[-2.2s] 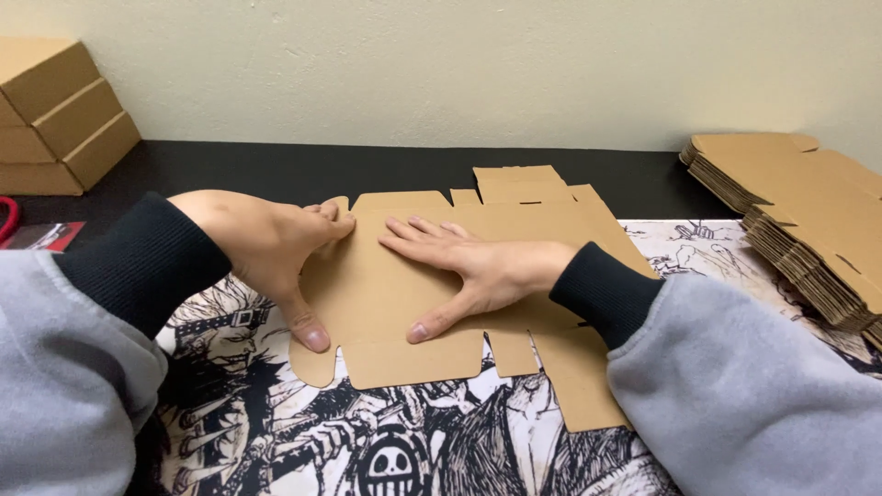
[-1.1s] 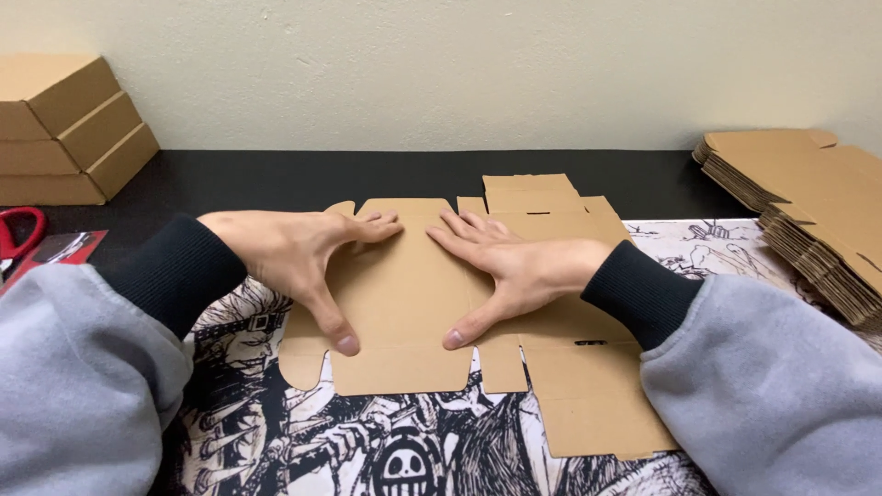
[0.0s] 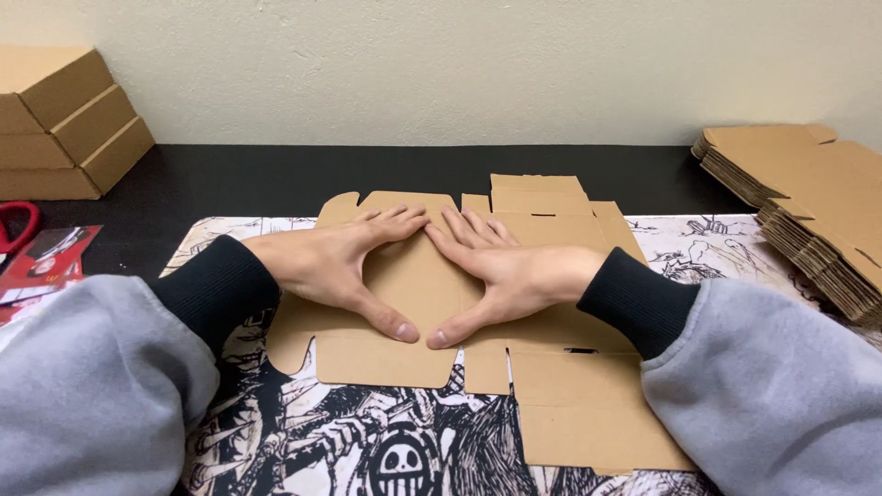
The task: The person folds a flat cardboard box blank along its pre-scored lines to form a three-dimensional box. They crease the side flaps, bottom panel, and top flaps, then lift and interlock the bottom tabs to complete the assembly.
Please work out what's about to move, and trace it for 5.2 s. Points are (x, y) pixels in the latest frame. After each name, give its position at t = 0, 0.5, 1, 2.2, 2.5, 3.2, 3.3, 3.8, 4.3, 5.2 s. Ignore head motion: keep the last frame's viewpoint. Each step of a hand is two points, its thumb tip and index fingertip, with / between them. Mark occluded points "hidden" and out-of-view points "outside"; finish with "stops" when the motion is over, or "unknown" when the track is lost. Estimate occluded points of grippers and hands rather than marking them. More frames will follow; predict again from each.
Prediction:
flat brown cardboard box blank: (482, 276) (471, 280) (472, 280) (460, 285) (456, 282) (439, 290) (439, 290) (422, 290) (413, 285) (419, 275)
left hand: (407, 337)/(422, 212) (375, 350)/(412, 214) (403, 354)/(421, 216) (415, 357)/(418, 222) (434, 356)/(436, 217) (444, 376)/(441, 225) (446, 378)/(444, 223) (430, 373)/(440, 231) (415, 361)/(434, 232) (487, 345)/(487, 245)
right hand: (438, 347)/(428, 220) (480, 352)/(435, 227) (463, 358)/(428, 230) (494, 363)/(447, 234) (456, 362)/(437, 231) (468, 379)/(440, 239) (469, 376)/(441, 240) (525, 367)/(468, 257) (588, 360)/(520, 259) (574, 343)/(515, 247)

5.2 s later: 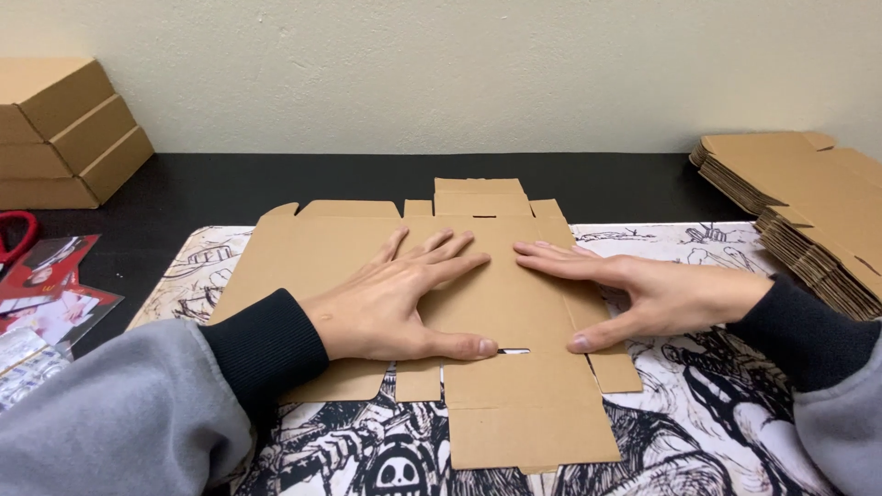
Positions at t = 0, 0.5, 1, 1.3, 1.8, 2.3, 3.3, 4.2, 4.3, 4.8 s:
left hand: (489, 353)/(488, 252) (498, 348)/(485, 249) (478, 351)/(486, 252) (489, 351)/(478, 246) (475, 350)/(479, 243) (473, 351)/(475, 244) (494, 347)/(478, 245) (493, 351)/(481, 248) (489, 357)/(484, 251) (478, 405)/(486, 252)
right hand: (575, 350)/(516, 255) (520, 346)/(495, 254) (576, 344)/(515, 255) (548, 346)/(505, 255) (576, 345)/(513, 257) (594, 335)/(524, 258) (589, 400)/(512, 265) (563, 397)/(509, 261) (588, 397)/(514, 263) (566, 310)/(521, 240)

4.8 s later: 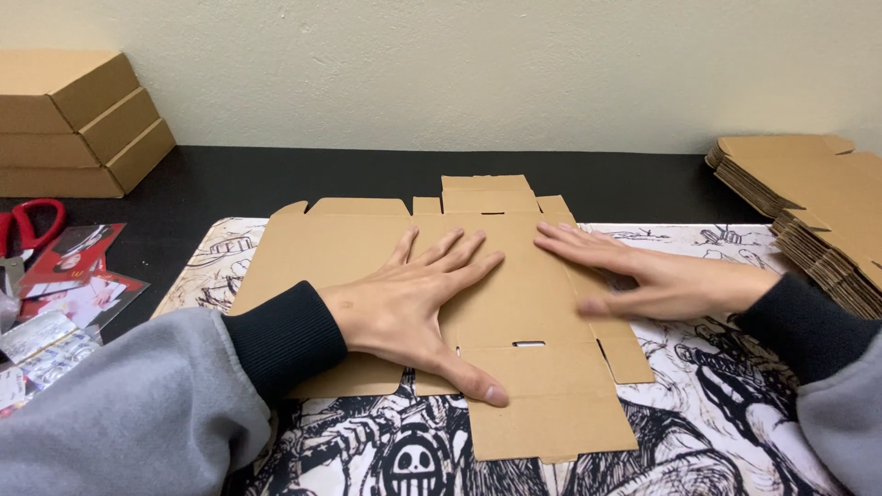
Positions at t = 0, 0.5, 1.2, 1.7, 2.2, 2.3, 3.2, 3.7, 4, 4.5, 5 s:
flat brown cardboard box blank: (433, 278) (440, 283) (441, 281) (439, 282) (431, 294) (437, 293) (441, 285) (463, 267) (460, 267) (449, 263) (454, 271)
left hand: (492, 403)/(501, 250) (500, 408)/(512, 257) (505, 265)/(490, 216) (494, 256)/(479, 216) (381, 260)/(350, 240) (388, 258)/(359, 215) (295, 178)/(306, 183) (246, 134)/(275, 149) (277, 169)/(295, 169) (233, 122)/(282, 163) (305, 207)/(290, 183)
right hand: (580, 311)/(535, 239) (527, 218)/(516, 197) (509, 207)/(515, 209) (514, 205)/(518, 206) (612, 271)/(605, 247) (602, 276)/(591, 252) (626, 250)/(603, 210) (644, 269)/(616, 219) (622, 290)/(602, 233) (619, 294)/(590, 255) (614, 282)/(583, 253)

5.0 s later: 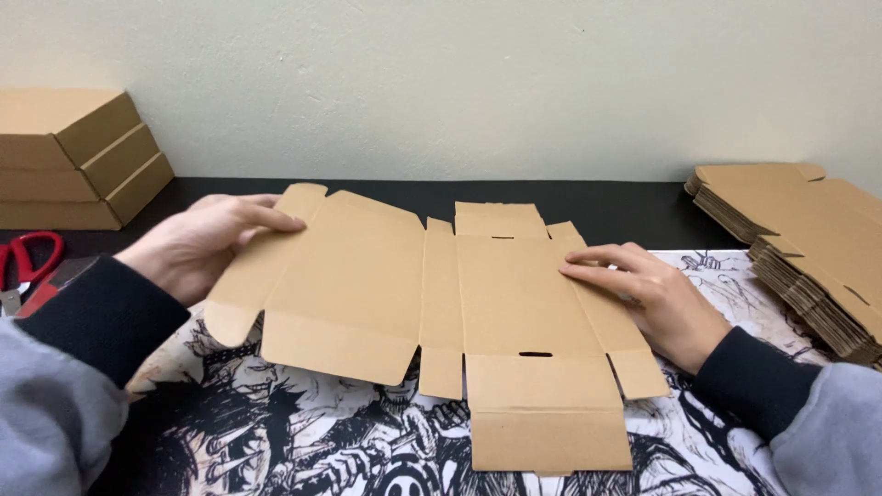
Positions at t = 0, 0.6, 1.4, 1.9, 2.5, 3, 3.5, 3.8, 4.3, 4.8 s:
flat brown cardboard box blank: (441, 288) (450, 270) (453, 275) (442, 282) (435, 287) (431, 286) (436, 288) (462, 296) stops
left hand: (298, 227)/(284, 205) (343, 244)/(316, 221) (395, 294)/(390, 256) (435, 276)/(409, 270) (492, 288)/(477, 242) (509, 326)/(476, 236) (513, 380)/(498, 250) (553, 406)/(533, 264) (560, 374)/(555, 291) (548, 350)/(550, 342)
right hand: (594, 297)/(564, 269) (569, 248)/(553, 234) (550, 245)/(551, 227) (539, 253)/(530, 240) (559, 317)/(538, 266) (554, 338)/(525, 267) (490, 225)/(482, 205) (508, 232)/(522, 239) (521, 238)/(519, 244) (444, 262)/(459, 267)

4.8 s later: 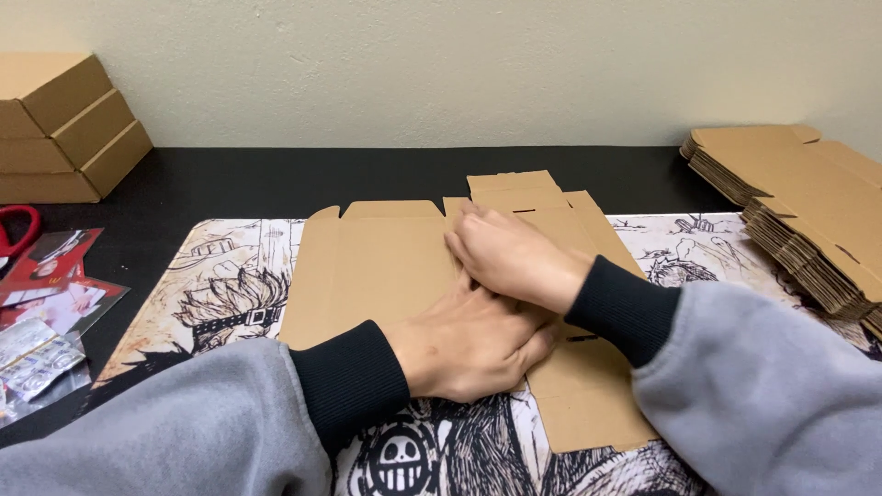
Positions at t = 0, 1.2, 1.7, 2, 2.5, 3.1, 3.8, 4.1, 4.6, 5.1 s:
flat brown cardboard box blank: (477, 280) (522, 252) (521, 250) (521, 251) (519, 260) (479, 244) (437, 264) (435, 258) (440, 270) (444, 274)
left hand: (565, 332)/(563, 322) (433, 245)/(450, 252) (392, 218)/(387, 206) (388, 219)/(384, 210) (379, 225)/(388, 215) (353, 223)/(360, 200) (477, 325)/(470, 231) (479, 316)/(471, 232) (518, 356)/(474, 240) (531, 387)/(491, 251)
right hand: (450, 240)/(465, 245) (465, 236)/(468, 200) (416, 240)/(434, 201) (392, 260)/(403, 213) (421, 332)/(416, 244) (580, 300)/(545, 237) (603, 312)/(554, 240) (568, 314)/(531, 238) (535, 378)/(533, 247) (527, 253)/(517, 212)

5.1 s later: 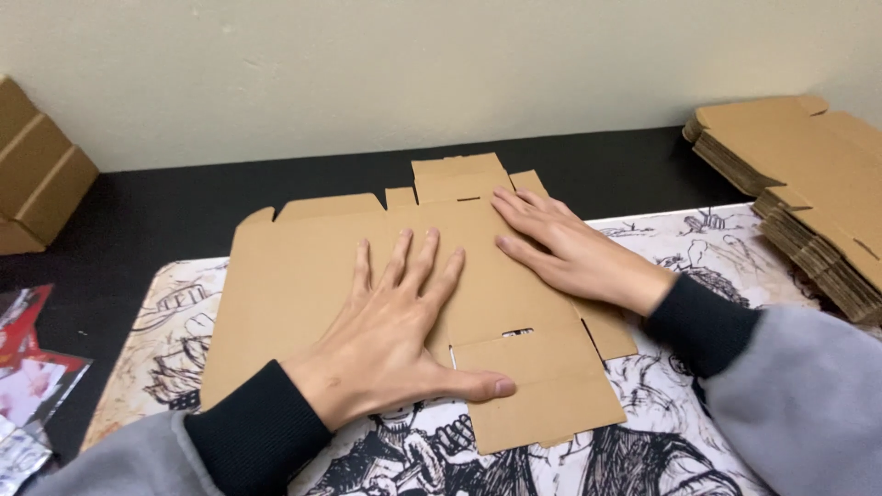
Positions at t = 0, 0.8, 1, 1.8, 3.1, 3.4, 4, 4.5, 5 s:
flat brown cardboard box blank: (415, 273) (410, 257) (417, 273) (418, 277) (419, 284) (413, 272) (400, 265) (398, 265) (424, 306)
left hand: (508, 387)/(461, 246) (475, 253)/(439, 203) (457, 240)/(443, 217) (455, 235)/(442, 204) (446, 395)/(431, 263) (421, 348)/(423, 258) (327, 276)/(267, 216) (261, 214)/(258, 204) (158, 176)/(199, 199)
right hand: (500, 244)/(488, 199) (471, 182)/(495, 195) (480, 174)/(499, 195) (475, 179)/(498, 194) (554, 258)/(534, 211) (553, 255)/(532, 220) (570, 291)/(543, 207) (595, 204)/(563, 182) (633, 241)/(582, 220)

